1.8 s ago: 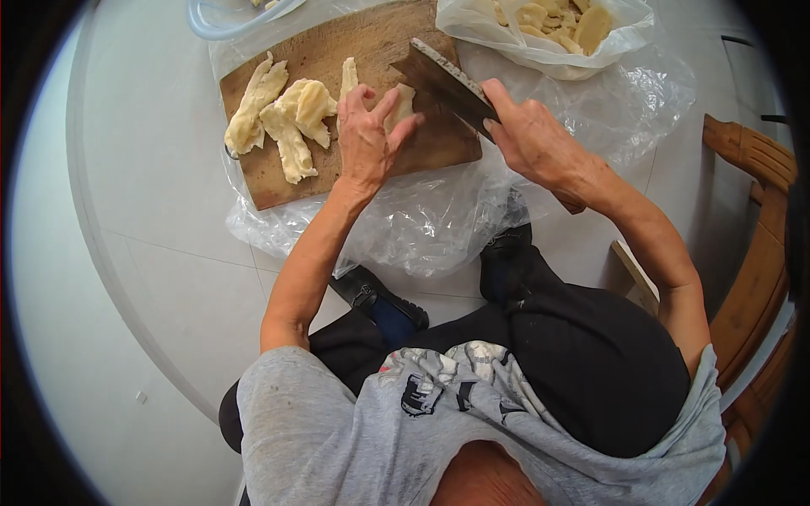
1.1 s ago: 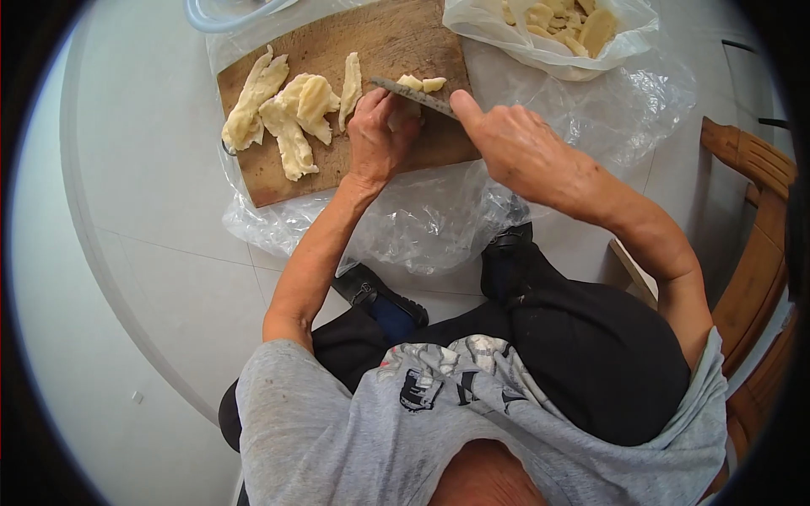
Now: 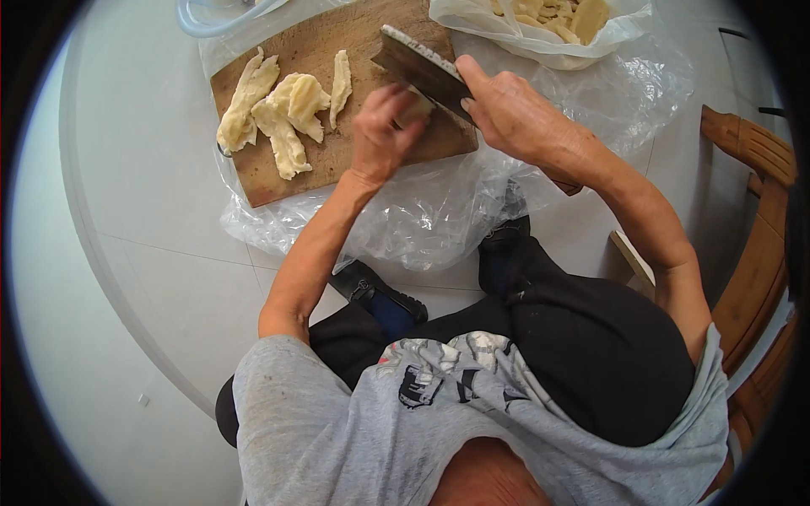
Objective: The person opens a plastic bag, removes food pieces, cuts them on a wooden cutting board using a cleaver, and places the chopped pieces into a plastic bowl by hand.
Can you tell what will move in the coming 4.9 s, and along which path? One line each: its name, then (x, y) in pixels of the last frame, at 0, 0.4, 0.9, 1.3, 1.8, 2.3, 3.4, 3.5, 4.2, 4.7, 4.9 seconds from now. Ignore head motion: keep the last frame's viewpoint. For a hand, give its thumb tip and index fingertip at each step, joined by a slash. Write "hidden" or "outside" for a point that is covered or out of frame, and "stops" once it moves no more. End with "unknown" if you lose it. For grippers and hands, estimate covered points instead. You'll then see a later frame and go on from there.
cleaver with wooden handle: (424, 71) (432, 79) (413, 79) (437, 78) (437, 101) (423, 85) (437, 97) (438, 104) (423, 107) (434, 135) (408, 131)
wide pale yellow food piece: (413, 108) (398, 93) (393, 100) (403, 101) (395, 99) (408, 125) (392, 103) (391, 105) (399, 120) (396, 136) (397, 118)
left hand: (421, 113)/(411, 89) (405, 98)/(386, 89) (403, 100)/(391, 87) (412, 110)/(398, 93) (412, 105)/(398, 91) (425, 120)/(412, 104) (398, 115)/(388, 102) (397, 117)/(388, 103) (413, 128)/(399, 119) (405, 132)/(396, 124) (404, 134)/(395, 125)
right hand: (474, 98)/(474, 83) (492, 123)/(490, 100) (481, 116)/(467, 96) (477, 110)/(486, 92) (491, 142)/(489, 117) (469, 115)/(473, 93) (489, 138)/(480, 106) (490, 146)/(483, 114) (468, 144)/(470, 119) (492, 174)/(488, 156) (483, 173)/(464, 154)

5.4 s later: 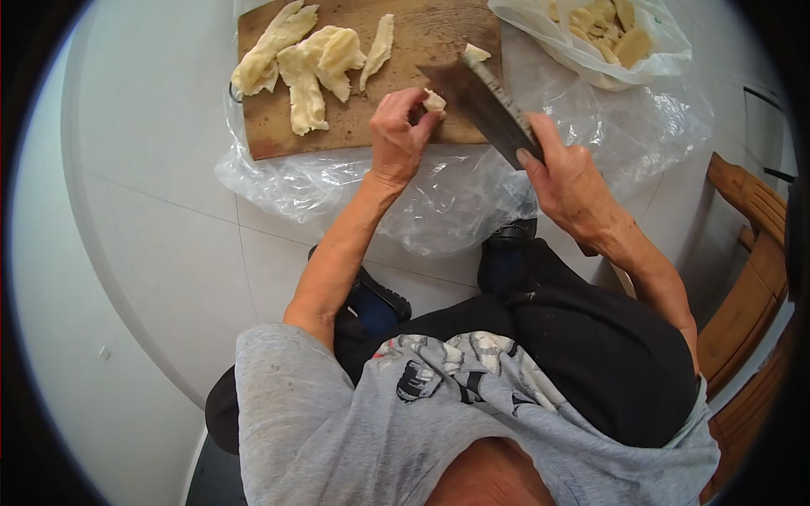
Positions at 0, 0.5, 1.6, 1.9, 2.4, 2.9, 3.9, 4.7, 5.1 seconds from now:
cleaver with wooden handle: (483, 106) (456, 97) (538, 80) (528, 98) (512, 77) (509, 87) (505, 97) (525, 71) (491, 85)
wide pale yellow food piece: (434, 102) (469, 87) (470, 90) (473, 96) (446, 79) (386, 9) hidden hidden hidden
narrow pale yellow food strip: (378, 49) (378, 49) (378, 49) (378, 49) (378, 49) (378, 49) (378, 49) (450, 67) (444, 69)
left hand: (441, 113)/(429, 96) (441, 120)/(436, 111) (471, 115)/(451, 55) (474, 108)/(466, 54) (448, 86)/(439, 57) outside outside (456, 71)/(446, 52) (444, 78)/(440, 67)
right hand: (525, 157)/(528, 127) (509, 143)/(507, 124) (558, 126)/(565, 102) (560, 141)/(561, 122) (550, 114)/(548, 101) (541, 122)/(539, 112) (538, 131)/(533, 117) (559, 118)/(562, 95) (556, 132)/(546, 109)

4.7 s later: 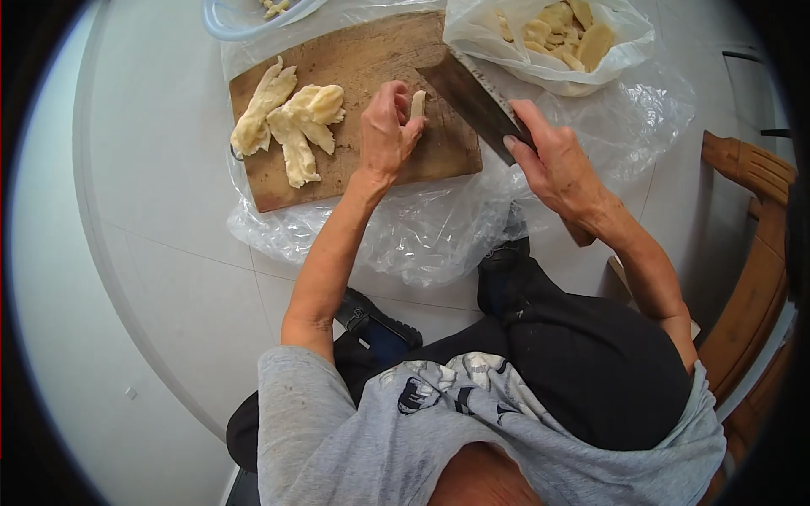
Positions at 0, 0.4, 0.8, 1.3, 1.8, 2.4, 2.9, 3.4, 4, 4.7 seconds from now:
cleaver with wooden handle: (473, 102) (447, 122) (454, 102) (430, 128) (454, 124) (430, 116) (429, 148) (432, 134) (432, 136) (429, 147)
narrow pale yellow food strip: (416, 109) (412, 111) (416, 111) (413, 108) (410, 120) (409, 129) (399, 140) (403, 135) (401, 142) (401, 150)
left hand: (423, 111)/(411, 95) (413, 120)/(409, 110) (416, 120)/(406, 112) (414, 118)/(404, 109) (414, 124)/(404, 116) (411, 131)/(404, 120) (405, 138)/(399, 133) (403, 145)/(397, 137) (403, 150)/(399, 138) (400, 151)/(398, 142)
right hand: (514, 140)/(514, 117) (516, 154)/(502, 134) (500, 139)/(502, 127) (500, 163)/(488, 149) (502, 162)/(505, 147) (479, 148)/(479, 134) (500, 174)/(491, 161) (478, 171)/(486, 155) (474, 164)/(479, 150) (474, 170)/(479, 156)

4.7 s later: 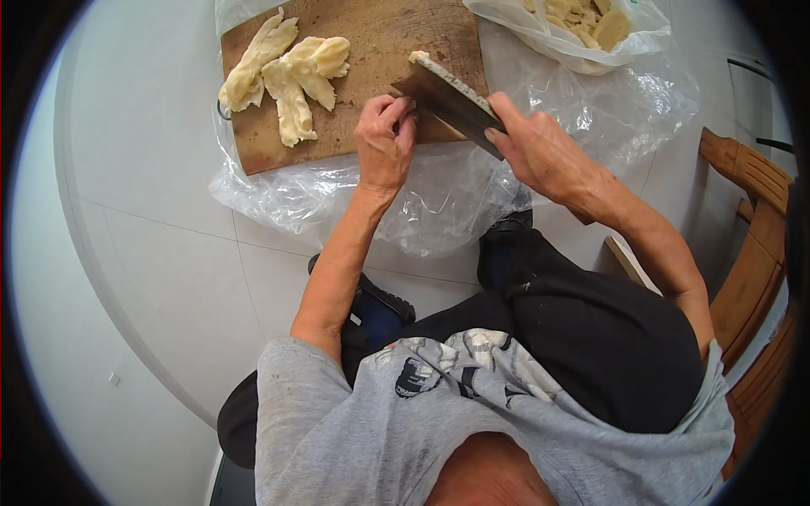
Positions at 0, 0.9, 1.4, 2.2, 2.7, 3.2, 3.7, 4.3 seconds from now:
cleaver with wooden handle: (449, 104) (432, 122) (505, 89) (456, 69) (491, 64) (480, 71) (470, 79) (473, 87)
narrow pale yellow food strip: (411, 108) (422, 89) (427, 66) (390, 54) outside hidden hidden hidden
left hand: (409, 109)/(408, 99) (370, 104)/(368, 102) (425, 88)/(409, 41) (398, 64)/(387, 37) outside outside outside outside
right hand: (495, 131)/(502, 118) (505, 156)/(497, 141) (537, 115)/(534, 107) (498, 108)/(497, 81) (531, 105)/(530, 83) (523, 110)/(520, 87) (513, 117)/(512, 96) (514, 122)/(514, 100)

